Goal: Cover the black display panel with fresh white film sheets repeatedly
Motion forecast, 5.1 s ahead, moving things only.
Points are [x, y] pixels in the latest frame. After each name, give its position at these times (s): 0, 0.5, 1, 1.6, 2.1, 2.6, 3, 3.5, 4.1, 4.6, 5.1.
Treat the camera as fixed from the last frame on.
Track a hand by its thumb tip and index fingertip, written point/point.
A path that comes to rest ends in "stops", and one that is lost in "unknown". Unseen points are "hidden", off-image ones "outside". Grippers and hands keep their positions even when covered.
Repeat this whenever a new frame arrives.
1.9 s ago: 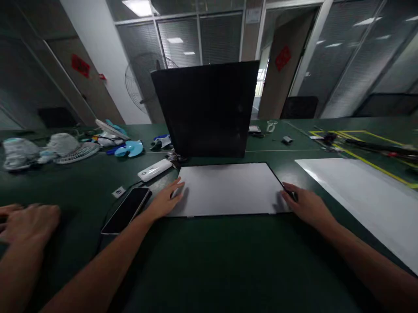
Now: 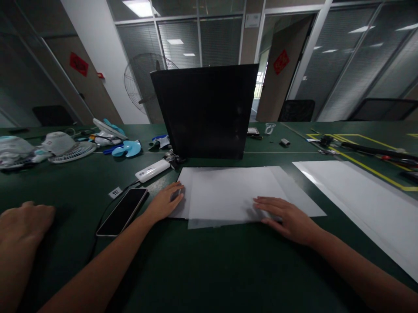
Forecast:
translucent white film sheet: [245, 196] [232, 192] [228, 195] [229, 195] [229, 195] [229, 195] [229, 195] hidden hidden hidden hidden
translucent white film sheet: [361, 199] [361, 199] [361, 199] [362, 199] [366, 197] [268, 194] [245, 197] [233, 194] [229, 194] stops
right hand: [266, 221]/[254, 206] [272, 208]/[266, 196] [269, 214]/[259, 201] [316, 189]/[325, 189] [328, 191]/[325, 186] [270, 219]/[256, 211] [277, 201]/[271, 191] [276, 202]/[272, 192] [274, 207]/[268, 192] [321, 189]/[337, 190] [322, 188]/[332, 183]

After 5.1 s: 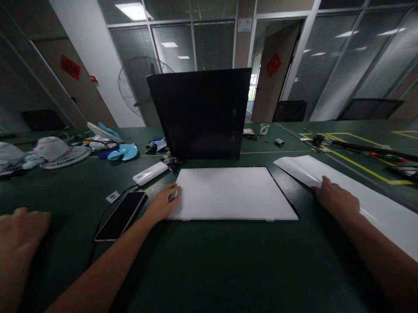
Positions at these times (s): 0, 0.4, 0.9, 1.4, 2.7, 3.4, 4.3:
glossy opaque white sheet: [349, 193] [304, 185] [255, 199] [239, 194] [228, 193] [228, 194] [232, 188]
right hand: [315, 184]/[325, 180] [288, 190]/[286, 176] [272, 201]/[266, 189] [274, 199]/[268, 190] [277, 193]/[275, 187] [277, 192]/[274, 184] [292, 185]/[290, 171]

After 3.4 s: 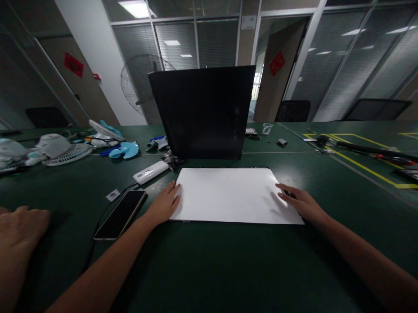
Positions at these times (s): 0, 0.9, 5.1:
right hand: [280, 193]/[276, 186] [295, 187]/[292, 172] unknown

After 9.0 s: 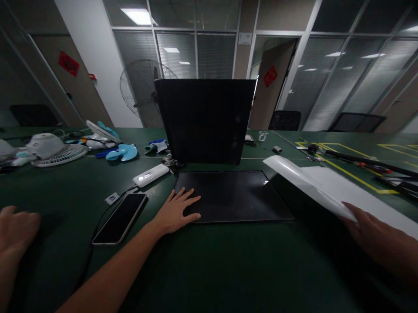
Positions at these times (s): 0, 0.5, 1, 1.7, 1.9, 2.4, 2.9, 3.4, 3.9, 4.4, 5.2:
translucent white film sheet: [359, 193] [359, 193] [359, 193] [359, 193] [359, 193] [359, 193] [344, 199] [315, 191] [255, 191] [234, 194] [229, 195]
glossy opaque white sheet: [320, 191] [240, 206] [229, 196] [229, 194] [229, 194] [228, 193] [228, 195] [228, 195] [228, 195] hidden hidden
left hand: [200, 215]/[200, 196] [190, 205]/[188, 190] [184, 200]/[185, 191] [181, 196]/[183, 189] [180, 196]/[180, 189] [183, 197]/[181, 188] [184, 200]/[182, 188] [183, 199]/[180, 188] [184, 198]/[181, 188] [184, 198]/[181, 188] [176, 194]/[182, 192]
right hand: [344, 226]/[343, 210] [272, 234]/[257, 212] [264, 224]/[251, 208] [262, 218]/[252, 212] [264, 219]/[253, 209] [279, 192]/[278, 189] [303, 191]/[308, 189] [282, 197]/[278, 193] [260, 213]/[251, 201] [272, 201]/[267, 193] [271, 203]/[263, 192]

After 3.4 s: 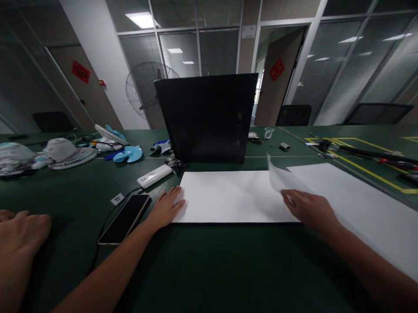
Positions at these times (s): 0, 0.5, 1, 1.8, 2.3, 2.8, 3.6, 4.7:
translucent white film sheet: [366, 204] [366, 204] [366, 204] [366, 204] [356, 201] [309, 198] [249, 196] [231, 197]
translucent white film sheet: [323, 195] [254, 196] [235, 196] [230, 196] [231, 197] [231, 197] [231, 197] hidden
left hand: [184, 200]/[182, 189] [185, 199]/[183, 189] [185, 199]/[182, 188] [177, 195]/[183, 193] [182, 200]/[182, 191] stops
right hand: [288, 198]/[284, 194] [264, 216]/[254, 203] [277, 203]/[272, 194] [276, 205]/[268, 193] [312, 190]/[323, 189] unknown

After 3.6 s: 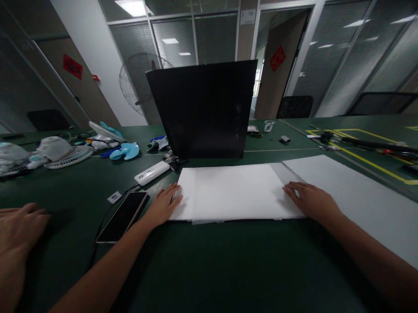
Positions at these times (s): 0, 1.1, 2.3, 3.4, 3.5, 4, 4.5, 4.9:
translucent white film sheet: [362, 204] [362, 204] [362, 204] [366, 201] [369, 202] [367, 204] [324, 190] [251, 207]
translucent white film sheet: [248, 191] [230, 193] stops
right hand: [285, 190]/[285, 186] [294, 186]/[298, 177] [310, 184]/[318, 185] [308, 182]/[322, 185] [306, 182]/[324, 184] [304, 183]/[321, 182] [295, 188]/[298, 174] [268, 203]/[263, 187]

